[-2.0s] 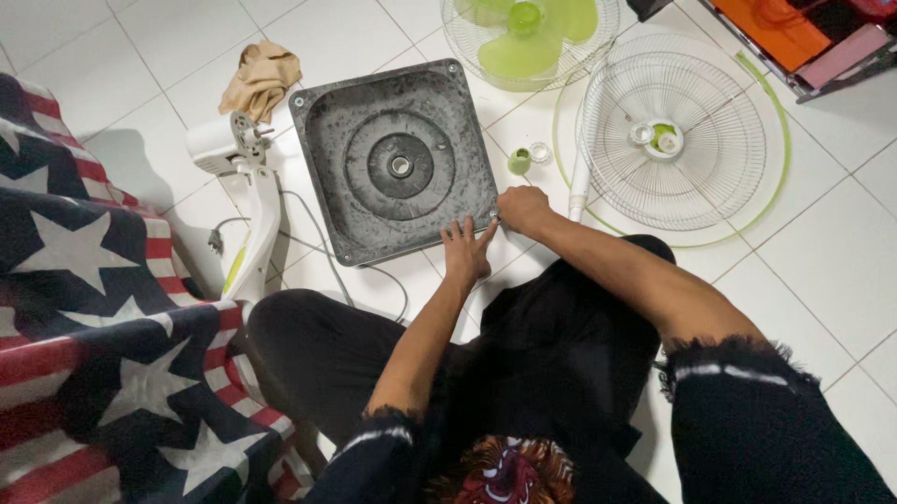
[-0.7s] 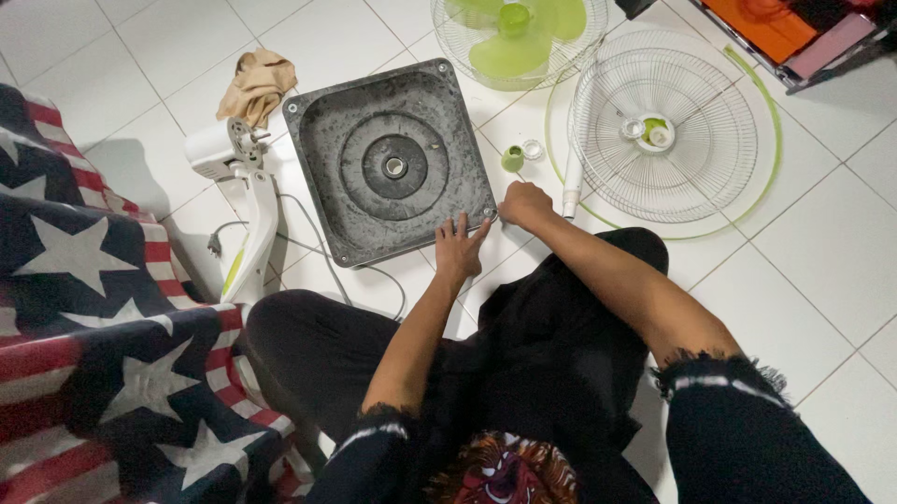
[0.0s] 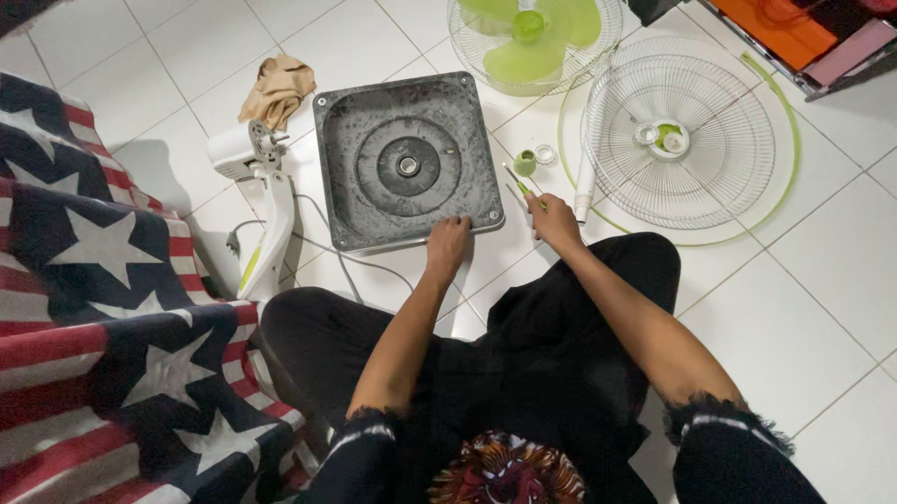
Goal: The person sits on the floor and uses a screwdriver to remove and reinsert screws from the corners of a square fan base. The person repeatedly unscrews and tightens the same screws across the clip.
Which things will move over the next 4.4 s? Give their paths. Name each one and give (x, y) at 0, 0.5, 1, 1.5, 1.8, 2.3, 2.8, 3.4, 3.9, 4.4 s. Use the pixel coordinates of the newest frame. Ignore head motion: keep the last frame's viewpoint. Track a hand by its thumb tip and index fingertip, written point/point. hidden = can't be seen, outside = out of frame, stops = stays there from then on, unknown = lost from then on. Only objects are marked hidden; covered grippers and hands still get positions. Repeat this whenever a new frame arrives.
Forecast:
green-handled screwdriver: (524, 189) (523, 194) (522, 200) (523, 204) (526, 213) (519, 207) (528, 194) (542, 200) (535, 203) (534, 199)
left hand: (463, 230)/(465, 225) (467, 220)/(466, 202) (417, 237)/(414, 237) (461, 234)/(461, 220) (435, 248)/(428, 215) (424, 238)/(428, 228) (427, 229)/(431, 221) (440, 232)/(436, 210) (437, 238)/(436, 211) (472, 215)/(472, 202)
right hand: (527, 196)/(532, 216) (527, 201)/(529, 219) (527, 211)/(523, 226) (523, 211)/(521, 222) (499, 235)/(523, 227) (495, 234)/(514, 221) (513, 211)/(526, 209) (537, 213)/(547, 211) (537, 215)/(542, 213) (525, 205)/(521, 208)

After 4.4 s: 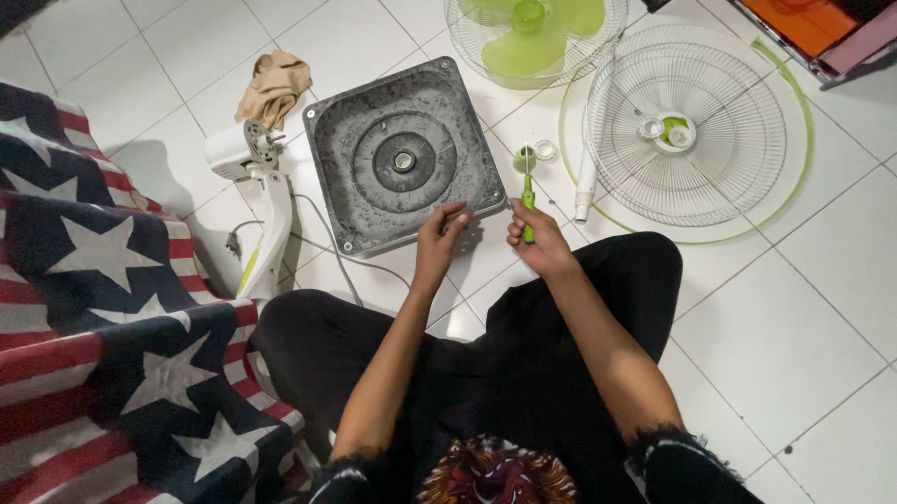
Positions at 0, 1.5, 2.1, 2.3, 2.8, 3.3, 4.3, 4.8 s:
green-handled screwdriver: (528, 199) (534, 192) (496, 192) (497, 192) (518, 184) (527, 181) (503, 247) (504, 246)
left hand: (463, 217)/(464, 204) (439, 217)/(435, 212) (430, 223)/(426, 222) (430, 224)/(427, 221) (429, 223)/(426, 222) (432, 217)/(428, 214) (438, 209)/(446, 204) (440, 211)/(444, 205)
right hand: (518, 205)/(515, 208) (515, 198)/(511, 199) (497, 198)/(501, 195) (496, 200)/(502, 198) (499, 195)/(512, 201) (510, 190)/(518, 199) (503, 258)/(503, 236) (505, 257)/(505, 234)

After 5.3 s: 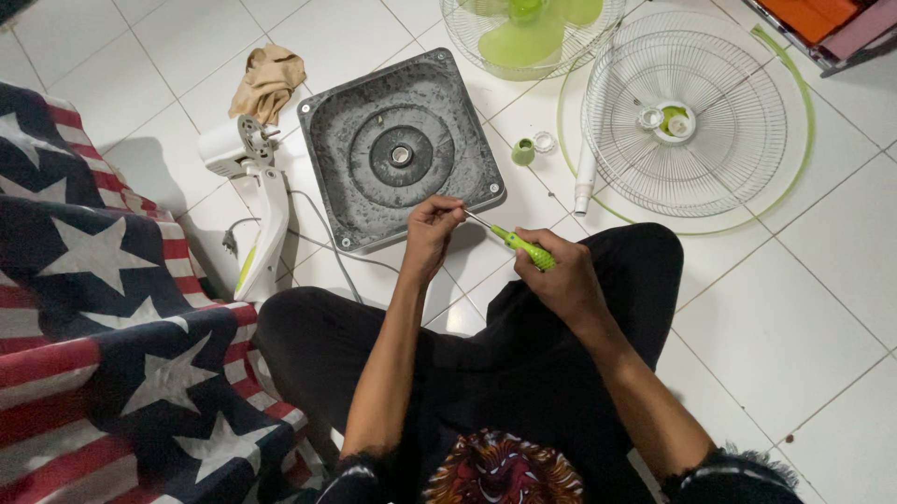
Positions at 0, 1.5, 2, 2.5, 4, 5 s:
green-handled screwdriver: (517, 244) (507, 215) (513, 185) (503, 177) (498, 178) (529, 171)
small metal screw: (461, 210) (467, 184) (482, 150) (472, 150) (463, 159) (491, 181)
left hand: (461, 212)/(460, 205) (492, 219)/(492, 212) (479, 203)/(476, 195) (485, 213)/(476, 193) (494, 197)/(489, 182) (493, 194)/(490, 188)
right hand: (516, 251)/(517, 230) (502, 228)/(505, 217) (506, 196)/(505, 200) (498, 187)/(499, 188) (496, 189)/(499, 186) (537, 178)/(533, 166)

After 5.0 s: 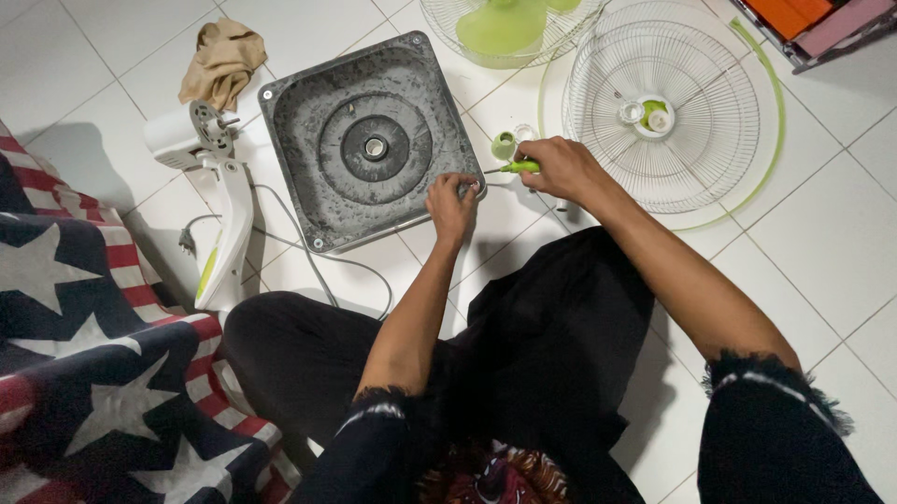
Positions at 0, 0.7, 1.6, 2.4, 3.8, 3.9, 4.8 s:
green-handled screwdriver: (517, 167) (502, 173) (486, 168) (472, 167) (487, 168) stops
right hand: (526, 175)/(522, 161) (509, 181)/(505, 170) (492, 172)/(494, 164) (479, 168)/(483, 165) (496, 169)/(495, 159) (489, 169)/(491, 161) (483, 170)/(492, 156)

